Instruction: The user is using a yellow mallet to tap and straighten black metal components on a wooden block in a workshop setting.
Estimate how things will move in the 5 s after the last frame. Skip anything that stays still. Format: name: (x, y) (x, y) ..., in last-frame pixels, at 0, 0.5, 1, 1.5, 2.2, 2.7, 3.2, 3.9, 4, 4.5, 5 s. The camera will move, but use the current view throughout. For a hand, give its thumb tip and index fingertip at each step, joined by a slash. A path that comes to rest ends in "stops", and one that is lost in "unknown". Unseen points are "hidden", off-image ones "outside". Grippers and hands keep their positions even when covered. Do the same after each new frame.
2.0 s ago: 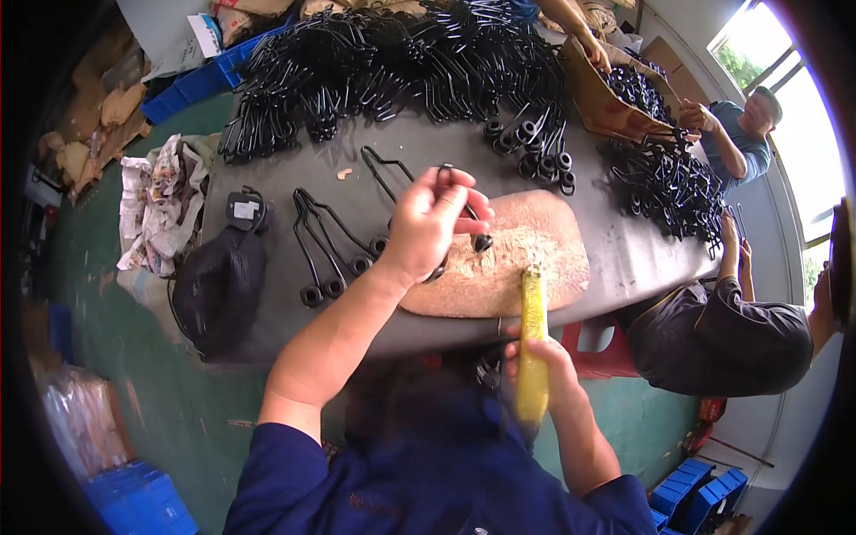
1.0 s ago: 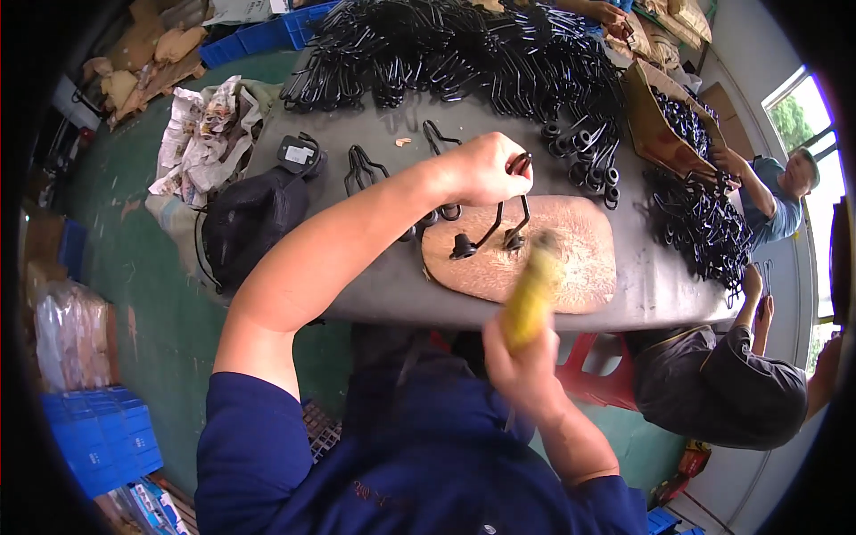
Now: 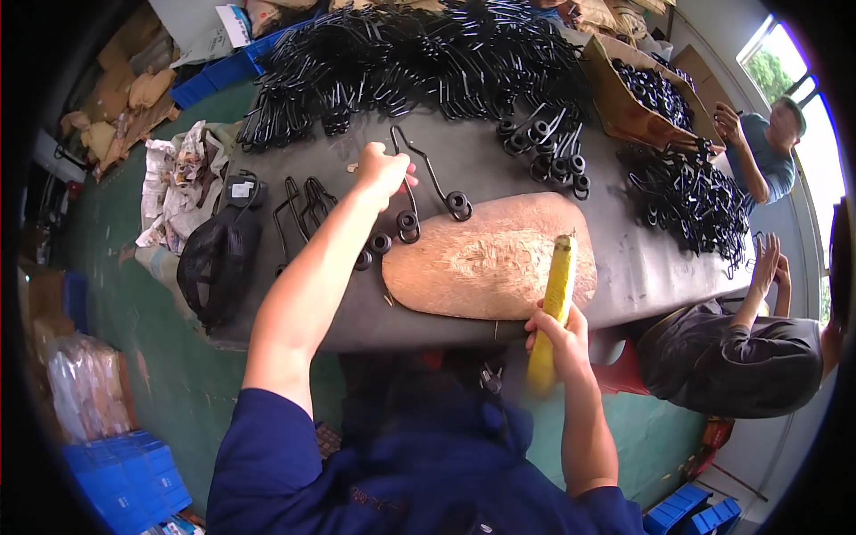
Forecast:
yellow-handled mallet: (552, 310) (553, 318) (563, 339) (507, 329) (583, 303) (584, 298) (544, 335) (452, 340) (455, 363) (575, 309) (574, 317)
black wire bracket with rollers: (421, 185) (479, 259) (477, 261) (418, 218) (364, 220) (337, 222) (337, 222) hidden hidden hidden hidden
black wire bracket with rollers: hidden hidden hidden hidden (548, 136) (528, 179) (464, 273) (473, 264) (468, 264) (298, 224) hidden
left hand: (404, 160)/(398, 155) (490, 222)/(499, 224) (502, 226)/(501, 230) (405, 153)/(414, 158) (567, 110)/(556, 99) (516, 198)/(509, 145) (491, 231)/(488, 233) (495, 223)/(491, 222) (485, 220)/(482, 218) (292, 170)/(287, 179) (566, 117)/(549, 104)
right hand: (537, 313)/(540, 304) (532, 332)/(539, 315) (507, 359)/(516, 346) (482, 362)/(499, 348) (567, 305)/(570, 297) (571, 298)/(573, 292) (519, 358)/(530, 341) (449, 377)/(459, 363) (441, 390)/(451, 370) (557, 310)/(560, 301) (559, 320)/(558, 310)

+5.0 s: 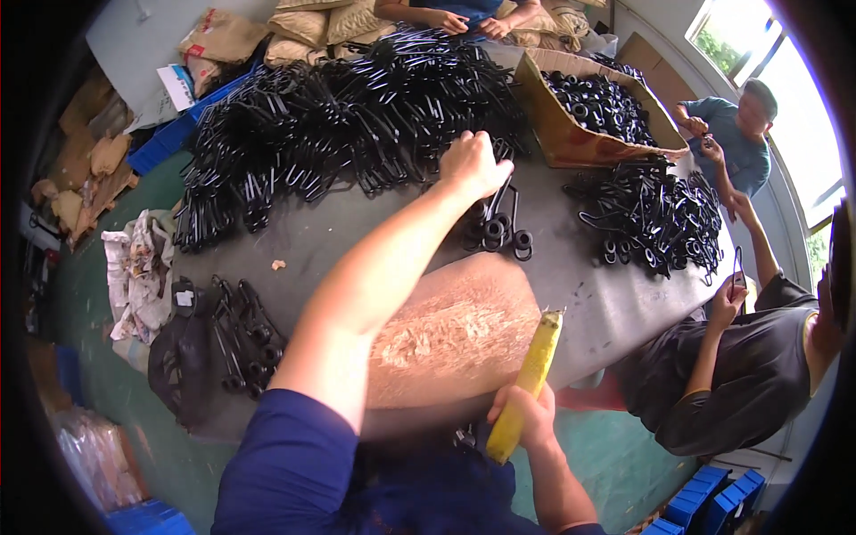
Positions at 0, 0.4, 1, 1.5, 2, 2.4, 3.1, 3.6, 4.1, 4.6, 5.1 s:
yellow-handled mallet: (528, 383) (525, 382) (544, 464) (427, 423) (531, 378) (535, 379) (533, 377) (462, 418) (438, 437) (549, 379) (540, 379)
black wire bracket with rollers: (479, 194) (462, 184) (434, 334) (423, 347) (247, 319) hidden hidden hidden hidden hidden hidden
black wire bracket with rollers: hidden hidden hidden hidden (463, 209) (466, 196) (450, 315) (411, 366) (398, 358) (264, 311) hidden
left hand: (497, 160)/(477, 147) (490, 159)/(470, 130) (452, 296)/(448, 305) (440, 298)/(434, 305) (221, 274)/(223, 272) (476, 171)/(458, 155) (472, 276)/(477, 263) (421, 340)/(423, 335) (377, 316)/(380, 316) (235, 266)/(229, 253) (480, 162)/(472, 143)
right hand: (511, 389)/(510, 378) (508, 389)/(507, 379) (481, 447)/(504, 433) (425, 457)/(442, 441) (514, 382)/(517, 375) (526, 380)/(520, 373) (524, 374)/(519, 369) (455, 442)/(471, 429) (427, 466)/(438, 447) (533, 381)/(533, 379) (527, 385)/(523, 383)

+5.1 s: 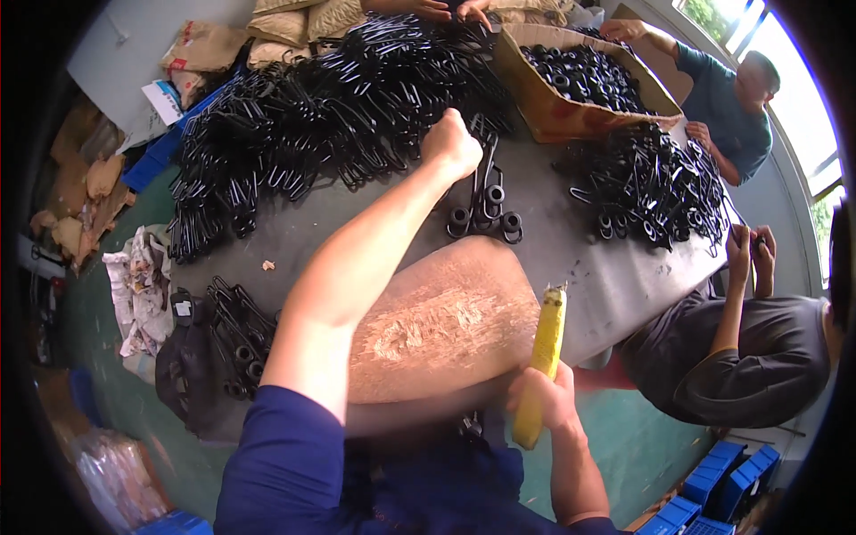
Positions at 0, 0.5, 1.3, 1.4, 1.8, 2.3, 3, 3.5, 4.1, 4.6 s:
yellow-handled mallet: (542, 364) (532, 378) (402, 416) (407, 446) (492, 386) (560, 357) (556, 356) (445, 411) (417, 425) (423, 433)
black wire bracket with rollers: (468, 167) (410, 355) (393, 349) (377, 350) (216, 316) hidden hidden hidden hidden hidden
black wire bracket with rollers: hidden (462, 187) (462, 187) (462, 187) (462, 187) (462, 187) (421, 304) (380, 348) (369, 330) (360, 327)
left hand: (466, 143)/(456, 125) (423, 314)/(438, 312) (408, 318)/(410, 324) (398, 322)/(394, 330) (192, 258)/(213, 259) (332, 196)/(327, 185) (438, 262)/(454, 271) (403, 323)/(407, 330) (395, 292)/(399, 307) (371, 288)/(376, 305)
right hand: (528, 370)/(524, 368) (512, 393)/(518, 379) (402, 445)/(422, 433) (402, 479)/(420, 456) (474, 412)/(490, 400) (549, 357)/(546, 354) (540, 356)/(543, 344) (435, 426)/(449, 413) (411, 465)/(427, 444) (408, 476)/(427, 453)

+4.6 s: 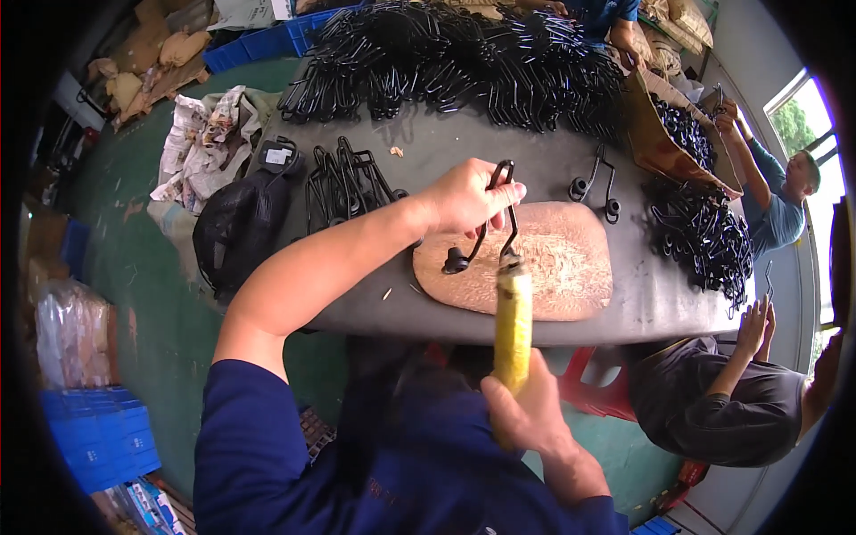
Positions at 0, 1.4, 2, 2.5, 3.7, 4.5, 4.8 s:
yellow-handled mallet: (512, 341) (558, 349) (568, 320) (571, 360) hidden (578, 285) (587, 323)
black wire bracket with rollers: (491, 225) (506, 269) hidden hidden hidden hidden hidden
bunch of black wire brackets: (345, 190) (345, 190) (366, 204) (360, 215) (283, 503) hidden hidden
left hand: (523, 193)/(513, 211) (521, 207)/(511, 237) (337, 152)/(305, 158) (344, 186)/(355, 194) (263, 521)/(266, 510) (314, 358)/(310, 346) (511, 221)/(509, 199)
right hand: (484, 383)/(504, 365) (531, 368)/(546, 355) (552, 278)/(572, 250) (386, 173)/(393, 177) (282, 405)/(268, 389) (573, 310)/(599, 280) (586, 325)/(578, 309)

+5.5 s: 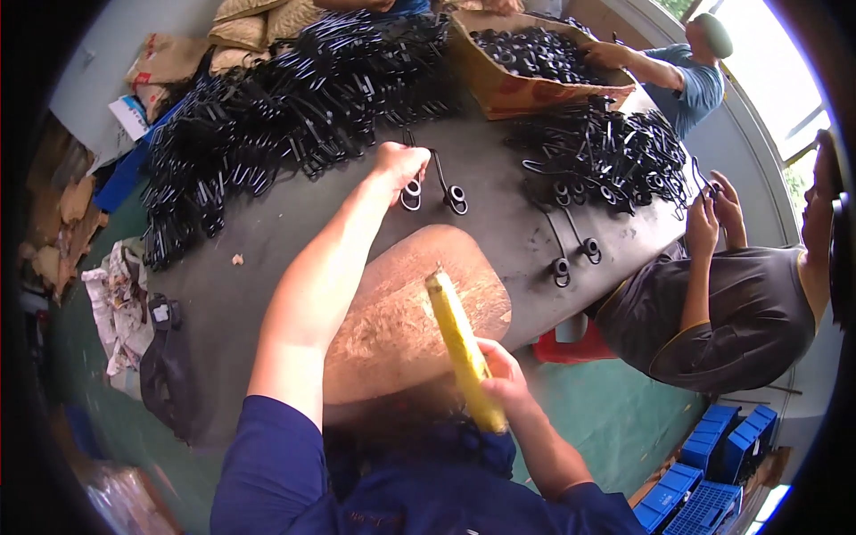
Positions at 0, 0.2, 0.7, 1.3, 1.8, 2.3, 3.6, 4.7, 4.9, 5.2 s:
yellow-handled mallet: (464, 350) (482, 364) (447, 402) (479, 417) (479, 388) (649, 244) (481, 215) (437, 354) (477, 368) (459, 424)
black wire bracket with rollers: (428, 178) (394, 201) (373, 352) (377, 356) (287, 323) (212, 353) stops
black wire bracket with rollers: (568, 243) (568, 243) (568, 243) (568, 243) (568, 243) (568, 243) (568, 243) (393, 339) (374, 366) (374, 370)
tangled heap of black wire brackets: (602, 154) (602, 154) (602, 154) (602, 154) (602, 154) (602, 154) (457, 178) (450, 179) stops
left hand: (424, 163)/(423, 163) (385, 187)/(388, 165) (380, 311)/(382, 297) (393, 320)/(392, 317) (244, 261)/(256, 266) (352, 186)/(338, 140) (429, 168)/(429, 163) (357, 298)/(365, 285) (360, 328)/(361, 314) (371, 338)/(367, 330)
right hand: (487, 386)/(469, 342) (500, 383)/(466, 358) (437, 413)/(435, 395) (427, 445)/(438, 427) (467, 424)/(471, 398) (639, 240)/(637, 223) (459, 231)/(465, 225) (422, 340)/(420, 341) (448, 366)/(438, 372) (445, 434)/(452, 414)

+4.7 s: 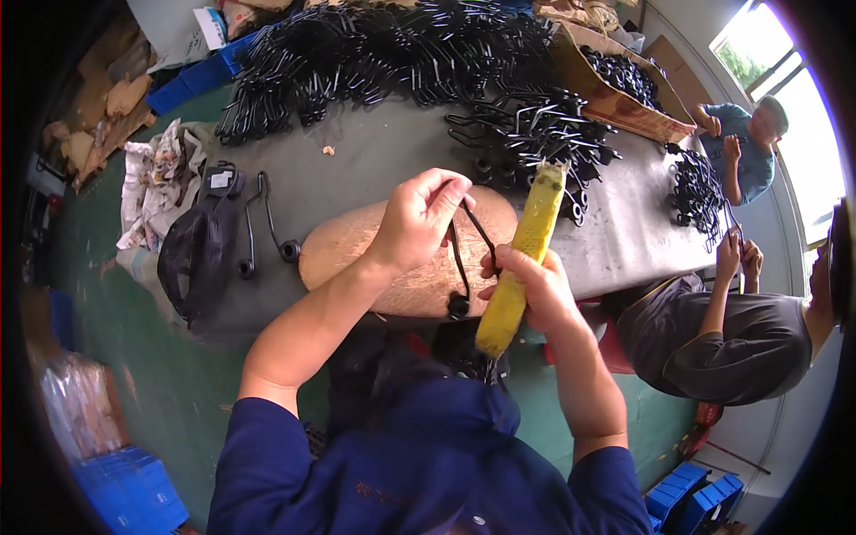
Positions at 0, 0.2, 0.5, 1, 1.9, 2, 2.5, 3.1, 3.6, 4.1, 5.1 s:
yellow-handled mallet: (522, 261) (551, 284) (510, 351) (564, 358) (512, 353) (513, 344) (506, 345) (500, 345) (501, 344) (500, 347) (457, 338)
black wire bracket with rollers: (468, 254) (455, 265) (463, 261) (460, 260) (277, 220) stops
black wire bracket with rollers: hidden hidden hidden hidden hidden hidden (504, 143) (525, 114) (426, 132) (462, 132) (456, 245)
left hand: (466, 192)/(469, 189) (468, 212)/(469, 204) (482, 218)/(482, 209) (484, 214)/(482, 208) (285, 139)/(277, 128) (371, 112)/(363, 97) (518, 142)/(509, 127) (502, 99)/(503, 92) (359, 66)/(365, 48) (410, 87)/(419, 70) (483, 187)/(493, 176)
right hand: (506, 250)/(497, 257) (525, 277)/(508, 289) (495, 358)/(503, 343) (484, 378)/(498, 367) (521, 350)/(494, 355) (525, 341)/(491, 349) (502, 367)/(481, 364) (488, 366)/(474, 360) (489, 366)/(474, 360) (484, 367)/(475, 359) (452, 371)/(467, 361)

